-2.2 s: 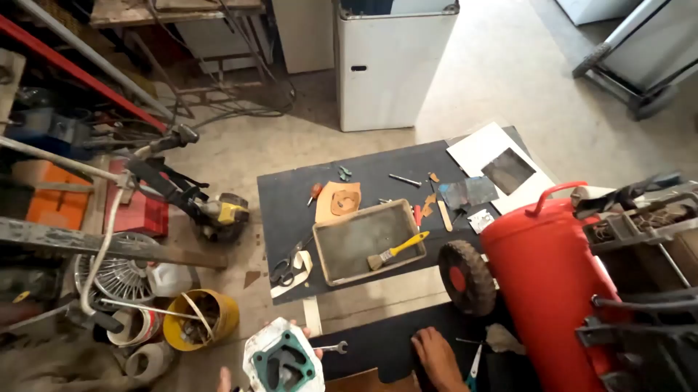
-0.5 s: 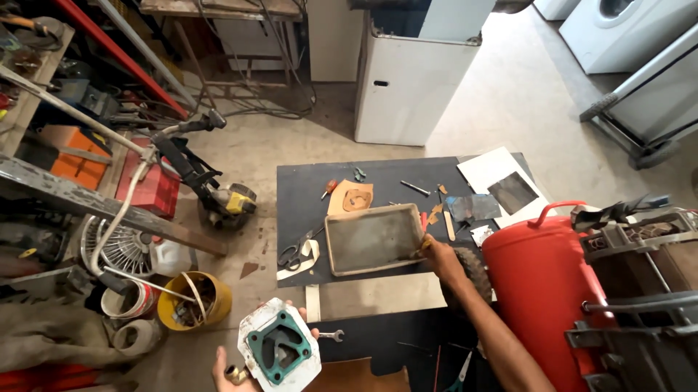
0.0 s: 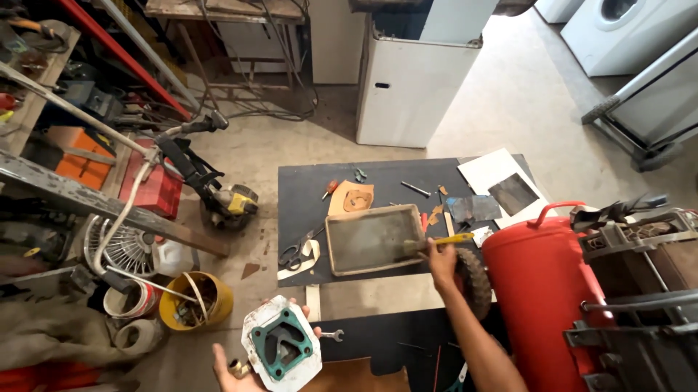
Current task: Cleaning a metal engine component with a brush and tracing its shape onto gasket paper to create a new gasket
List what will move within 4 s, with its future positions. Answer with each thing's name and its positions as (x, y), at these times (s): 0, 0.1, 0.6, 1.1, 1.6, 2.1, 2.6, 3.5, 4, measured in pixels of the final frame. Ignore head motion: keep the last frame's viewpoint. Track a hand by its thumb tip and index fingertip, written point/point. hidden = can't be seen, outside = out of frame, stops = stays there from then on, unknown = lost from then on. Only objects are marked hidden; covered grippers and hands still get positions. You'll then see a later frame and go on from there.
metal cylinder head with green gasket: (281, 344) (280, 342) (310, 336) (353, 391) (364, 389) (371, 383) outside outside (386, 387)
yellow-handled paintbrush: (440, 242) (434, 246) (429, 247) (405, 376) outside outside (466, 373) (495, 388) (429, 374)
left hand: (212, 341)/(276, 296) (208, 344)/(274, 299) (250, 333)/(295, 290) (299, 367)/(344, 323) (303, 374)/(358, 334) (307, 370)/(364, 334) (322, 368)/(374, 334) (336, 366)/(393, 338) (334, 351)/(384, 328)
right hand: (428, 238)/(434, 237) (428, 240)/(426, 246) (406, 261)/(412, 243) outside/(361, 375) outside outside (413, 385)/(419, 365) outside/(432, 372) outside/(410, 376)

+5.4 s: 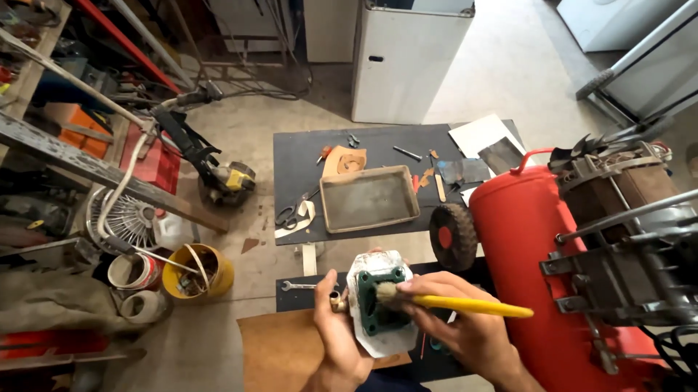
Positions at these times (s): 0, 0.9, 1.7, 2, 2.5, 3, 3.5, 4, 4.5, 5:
metal cylinder head with green gasket: (382, 303) (370, 296) (378, 293) (373, 295) (342, 284) (318, 277) (320, 289) (335, 316) (348, 323) (359, 331)
yellow-handled paintbrush: (453, 304) (469, 295) (381, 304) (442, 254) (449, 171) (412, 203) (415, 214) stops
thin metal blade: hidden hidden hidden hidden hidden (405, 285) (405, 285) (416, 293) (430, 303) (432, 305)
left hand: (334, 273)/(384, 252) (318, 270)/(368, 248) (333, 267)/(390, 255) (322, 265)/(372, 244) (293, 264)/(336, 242) (271, 259)/(310, 239) (270, 273)/(313, 244) (282, 299)/(326, 267) (272, 312)/(336, 268) (308, 313)/(355, 276)
right hand: (407, 311)/(406, 286) (427, 315)/(423, 291) (387, 336)/(372, 315) (420, 289)/(418, 261) (431, 174)/(432, 172) (416, 216)/(418, 219) (403, 296)/(405, 286) (408, 302)/(409, 295) (430, 310)/(432, 302) (432, 315)/(432, 297)

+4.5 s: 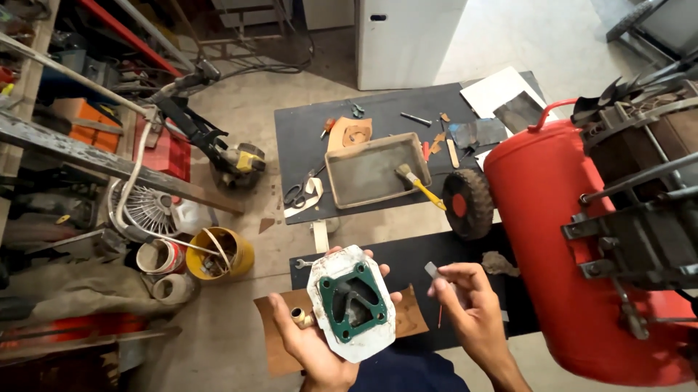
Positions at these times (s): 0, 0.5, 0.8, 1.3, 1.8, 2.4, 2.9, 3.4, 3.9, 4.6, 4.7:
metal cylinder head with green gasket: (351, 303) (361, 312) (369, 328) (375, 333) (375, 331) (376, 331) (377, 330) (372, 326) (373, 328) (358, 315) (359, 314)
thin metal blade: (438, 277) (439, 280) (421, 292) (415, 291) (411, 290) (413, 291) (413, 292) (407, 282) (407, 283) (437, 350) (436, 346)
left hand: (273, 296)/(337, 248) (307, 296)/(355, 255) (315, 302)/(370, 269) (323, 306)/(379, 272) (326, 306)/(378, 272) (327, 305)/(382, 272) (327, 300)/(383, 272) (322, 298)/(377, 267) (323, 300)/(375, 270) (303, 309)/(349, 261) (305, 311)/(350, 260)
right hand: (439, 284)/(441, 275) (439, 291)/(440, 271) (441, 285)/(419, 279) (445, 279)/(413, 280) (437, 286)/(409, 277) (443, 282)/(411, 278) (439, 284)/(411, 279) (445, 282)/(409, 276) (445, 281)/(408, 278) (418, 344)/(423, 330) (415, 340)/(421, 325)

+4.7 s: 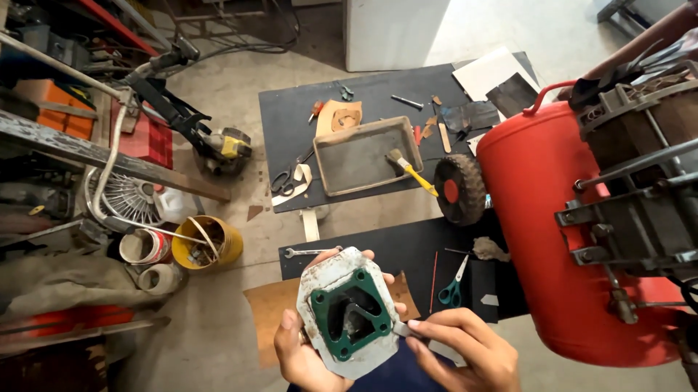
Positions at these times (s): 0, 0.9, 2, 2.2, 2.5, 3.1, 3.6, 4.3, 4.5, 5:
metal cylinder head with green gasket: (348, 314) (348, 316) (347, 309) (347, 309) (348, 309) (346, 306) (340, 304) (385, 295) (413, 273) (420, 256)
thin metal blade: (428, 342) (425, 342) (394, 372) (394, 374) (394, 374) (393, 375) (410, 360) (413, 293) (436, 286) (434, 289)
large brown gasket paper sheet: (281, 311) (281, 311) (281, 311) (281, 311) (281, 311) (281, 311) (281, 311) (281, 311) (281, 311) (360, 308)
left hand: (290, 313)/(338, 257) (291, 320)/(333, 261) (293, 325)/(324, 259) (295, 328)/(324, 260) (294, 328)/(323, 260) (292, 325)/(321, 259) (288, 323)/(313, 260) (368, 289)/(374, 268) (358, 280)/(357, 269) (302, 292)/(312, 285)
right hand: (407, 337)/(413, 321) (400, 338)/(407, 327) (376, 364)/(378, 354) (371, 360)/(373, 362) (371, 359)/(375, 363) (371, 358)/(374, 364) (397, 359)/(406, 327) (406, 298)/(412, 306) (431, 285)/(432, 290) (432, 270)/(431, 280)

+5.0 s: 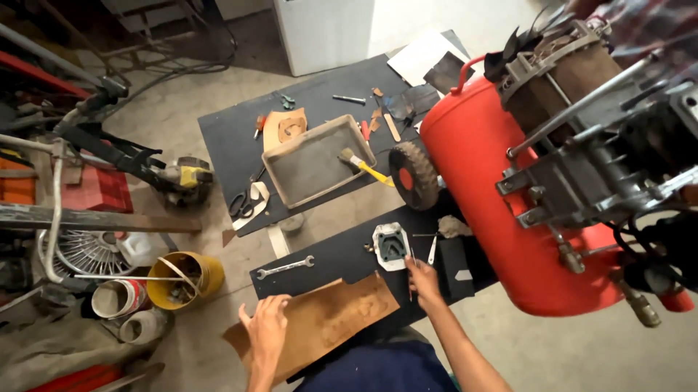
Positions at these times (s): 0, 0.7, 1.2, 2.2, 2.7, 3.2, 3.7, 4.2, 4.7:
metal cylinder head with green gasket: (390, 246) (390, 242) (390, 242) (390, 242) (390, 242) (390, 242) (395, 249) (370, 282) (360, 305)
thin metal blade: (411, 274) (436, 361) outside hidden hidden hidden hidden (449, 377) (390, 326)
large brown gasket paper sheet: (316, 322) (306, 348) outside outside outside outside outside stops
left hand: (281, 308)/(290, 300) (262, 285)/(273, 279) (386, 337)/(394, 334) outside (319, 345)/(322, 340) (327, 322)/(327, 308) (392, 278)/(396, 219) (370, 312)/(365, 253) (360, 344)/(358, 278)
right hand: (406, 257)/(407, 266) (409, 322)/(393, 317) outside outside outside outside (420, 384)/(423, 380) (438, 369)/(434, 385) (387, 326)/(387, 322)

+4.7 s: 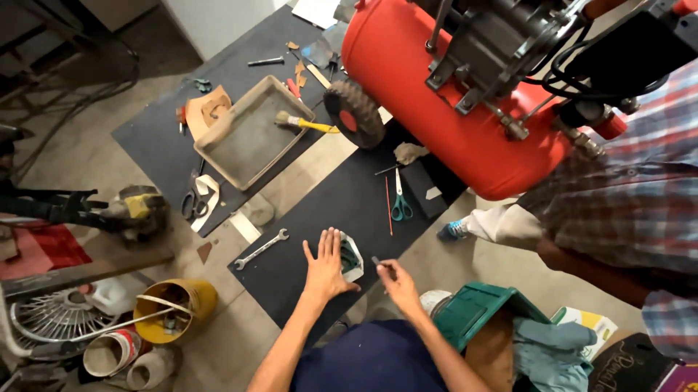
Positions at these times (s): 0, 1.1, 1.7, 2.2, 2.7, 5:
metal cylinder head with green gasket: (347, 257) (347, 257) (344, 256) (344, 257) (345, 257) (378, 262)
thin metal blade: (383, 267) (370, 271) (370, 272) (370, 273) (373, 273) (401, 248)
large brown gasket paper sheet: (491, 351) (491, 351) (491, 351) (491, 351) (491, 351) outside
right hand: (380, 267)/(380, 265) (367, 272)/(365, 263) (365, 270)/(364, 257) (373, 255)/(373, 253) (366, 274)/(367, 264) (648, 355)/(630, 339)

